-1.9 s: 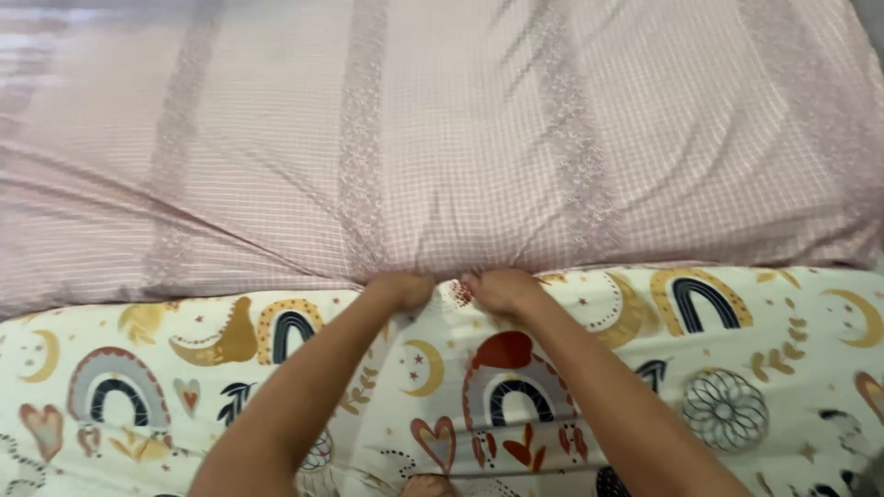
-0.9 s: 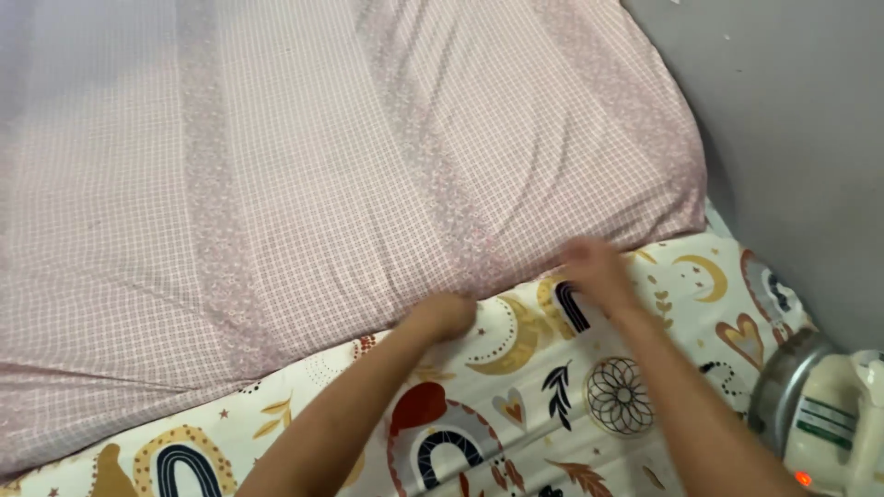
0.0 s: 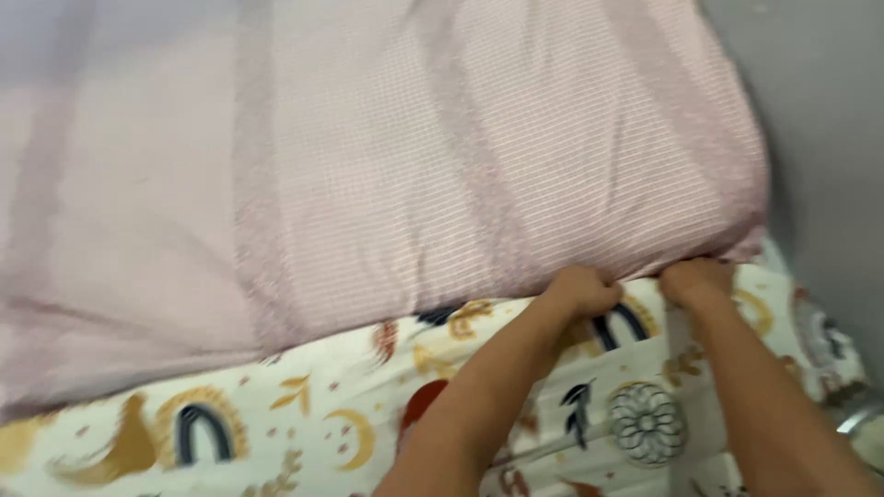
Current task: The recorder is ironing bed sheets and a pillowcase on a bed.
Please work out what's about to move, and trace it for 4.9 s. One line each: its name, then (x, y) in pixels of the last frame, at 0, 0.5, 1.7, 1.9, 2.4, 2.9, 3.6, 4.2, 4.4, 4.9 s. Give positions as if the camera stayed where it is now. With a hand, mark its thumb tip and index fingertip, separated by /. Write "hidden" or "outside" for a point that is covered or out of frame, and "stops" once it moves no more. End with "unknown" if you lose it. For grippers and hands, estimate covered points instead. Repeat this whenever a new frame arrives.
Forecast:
cream and chrome clothes iron: (859, 428) (859, 428) (859, 428) (858, 450) (850, 318) (677, 179) (674, 208) (644, 111) (610, 120) (573, 377)
left hand: (612, 292)/(606, 289) (174, 290)/(168, 264) (545, 205)/(539, 183) (599, 230)/(590, 190) (574, 223)/(563, 194) (565, 247)/(545, 211) (554, 257)/(532, 226) (546, 314)/(528, 277) (526, 309)/(506, 284) (515, 265)/(518, 220)
right hand: (649, 271)/(658, 261) (363, 270)/(376, 266) (851, 371)/outside (857, 441)/outside (857, 375)/(866, 385) (647, 174)/(662, 185) (619, 194)/(636, 195) (631, 173)/(645, 185) (609, 205)/(631, 219) (578, 406)/(594, 431)

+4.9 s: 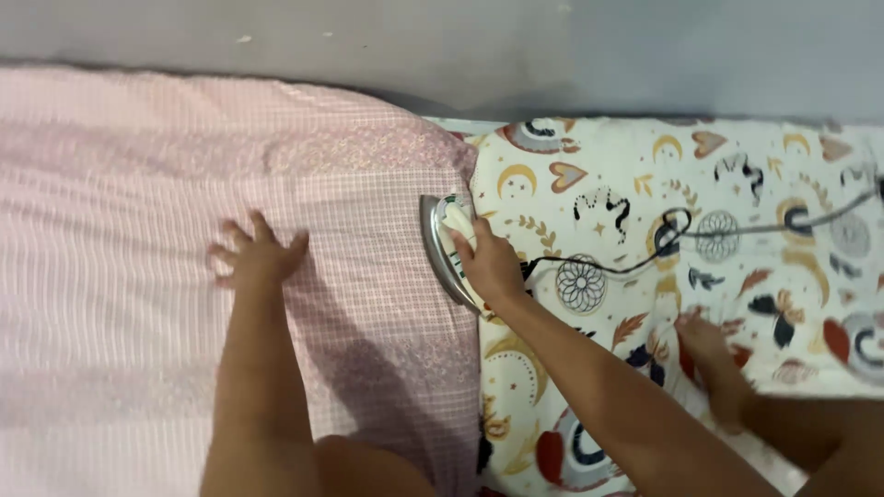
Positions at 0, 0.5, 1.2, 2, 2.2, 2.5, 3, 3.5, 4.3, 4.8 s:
cream and chrome clothes iron: (454, 251) (400, 170) (396, 175) (405, 200) (366, 170) (353, 157) (428, 212) (408, 199) (392, 191) (397, 235)
left hand: (305, 232)/(248, 209) (323, 261)/(266, 213) (328, 260)/(273, 214) (326, 260)/(268, 216) stops
right hand: (453, 232)/(469, 225) (396, 148)/(418, 141) (392, 156)/(407, 151) (399, 179)/(414, 175) (361, 152)/(374, 149) (343, 136)/(362, 136) (431, 196)/(450, 202) (405, 180)/(418, 178) (386, 182)/(389, 177) (397, 235)/(403, 210)

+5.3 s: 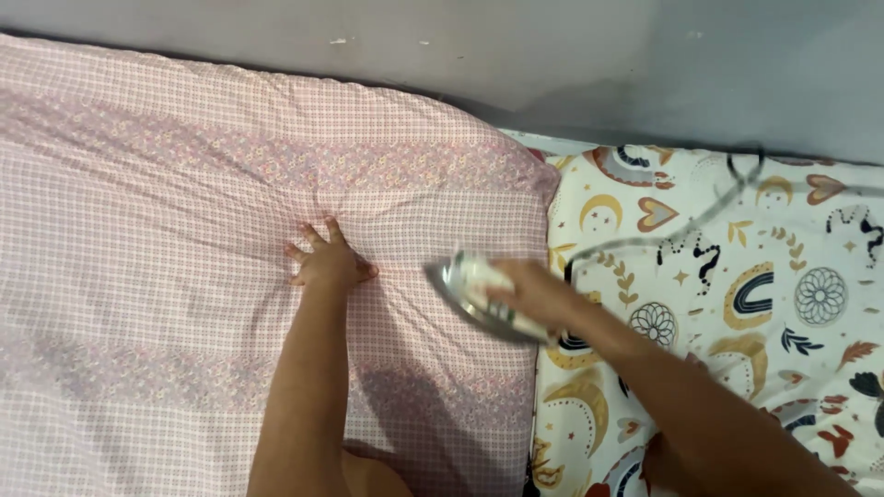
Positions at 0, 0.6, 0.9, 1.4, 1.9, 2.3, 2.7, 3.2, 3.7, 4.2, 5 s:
cream and chrome clothes iron: (486, 298) (483, 209) (602, 209) (738, 215) (791, 183) (787, 197) (782, 189) (750, 208) (750, 208) (750, 208) hidden
left hand: (379, 270)/(326, 214) (380, 271)/(328, 216) (384, 271)/(333, 215) (383, 271)/(333, 214) (381, 272)/(330, 216) (381, 272)/(329, 216) (380, 271)/(327, 215) (376, 272)/(323, 216) (344, 265)/(286, 209) (123, 448)/(9, 432) unknown
right hand: (487, 288)/(483, 274) (473, 208)/(493, 197) (584, 196)/(609, 195) (735, 203)/(746, 207) (728, 224)/(747, 216) (717, 237)/(729, 234) (720, 229)/(728, 225) (726, 234)/(773, 232) (620, 195)/(648, 169) (463, 148)/(491, 76) unknown

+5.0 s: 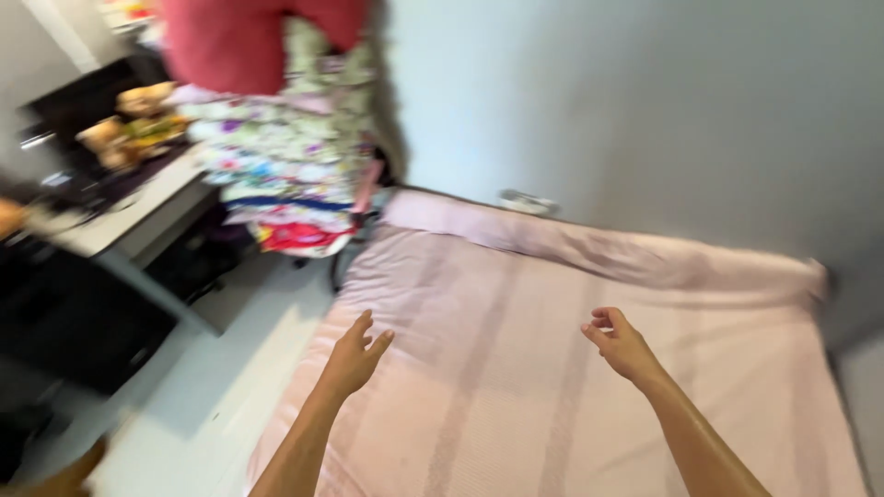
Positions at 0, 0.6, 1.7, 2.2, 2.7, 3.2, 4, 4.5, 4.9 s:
red backrest cushion: (256, 39) (256, 39) outside outside outside (301, 93) (178, 33) stops
left hand: (392, 334)/(367, 311) (291, 271)/(272, 262) (239, 168)/(236, 174) outside (258, 5)/(293, 17) (336, 170)/(355, 190) (297, 158)/(309, 169) (248, 114)/(233, 107) (275, 99)/(265, 47)
right hand: (586, 326)/(595, 315) (446, 213)/(453, 210) outside unknown

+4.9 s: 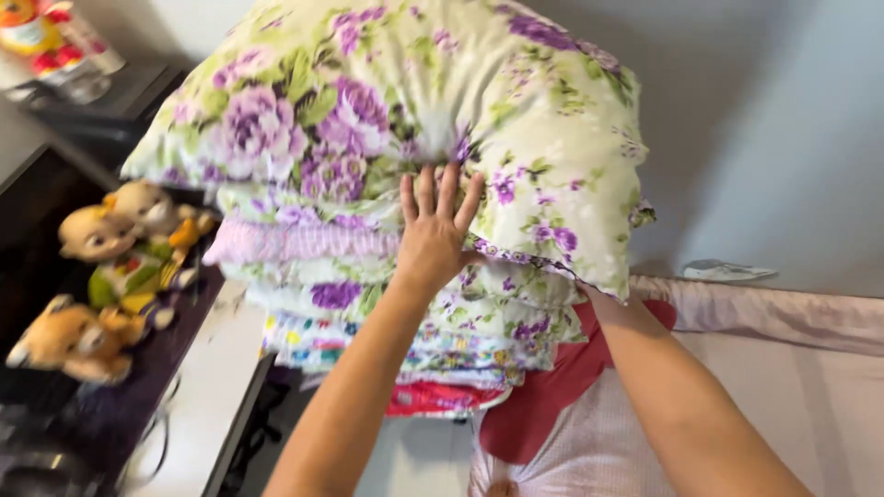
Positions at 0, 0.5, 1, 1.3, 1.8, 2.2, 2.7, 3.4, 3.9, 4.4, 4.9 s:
stack of floral and checked pillows: (401, 242) (410, 263) (731, 493) outside hidden hidden hidden outside outside stops
purple floral pillow: (401, 124) (412, 118) (734, 346) outside hidden hidden hidden hidden outside outside outside
left hand: (477, 255)/(478, 176) (469, 203)/(477, 152) (807, 337)/outside outside unknown
right hand: (563, 185)/(541, 196) (590, 223)/(559, 219) outside outside unknown

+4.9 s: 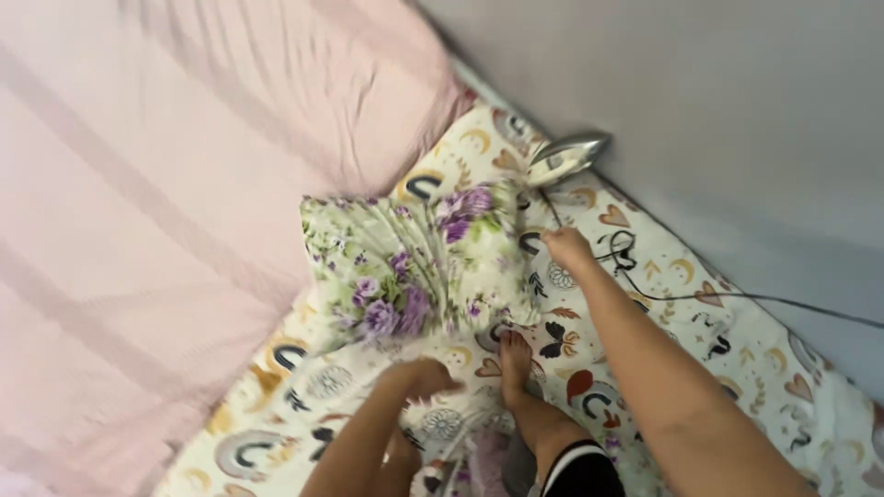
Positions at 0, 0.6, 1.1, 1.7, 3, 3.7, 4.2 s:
cream and chrome clothes iron: (566, 159) (566, 159) (566, 159) (516, 191) (386, 250) (425, 290) (420, 275)
purple floral pillow: (417, 265) (438, 283) (427, 283) (419, 290) (411, 325) stops
left hand: (461, 384)/(446, 369) (359, 300)/(318, 297) (336, 307)/(310, 308) (329, 314)/(306, 314) (369, 307)/(347, 288) stops
right hand: (542, 235)/(546, 243) (499, 257)/(514, 220) (547, 149)/(549, 153) (520, 186)/(519, 186) (369, 228)/(390, 230) (411, 271)/(426, 266) (400, 257)/(420, 258)

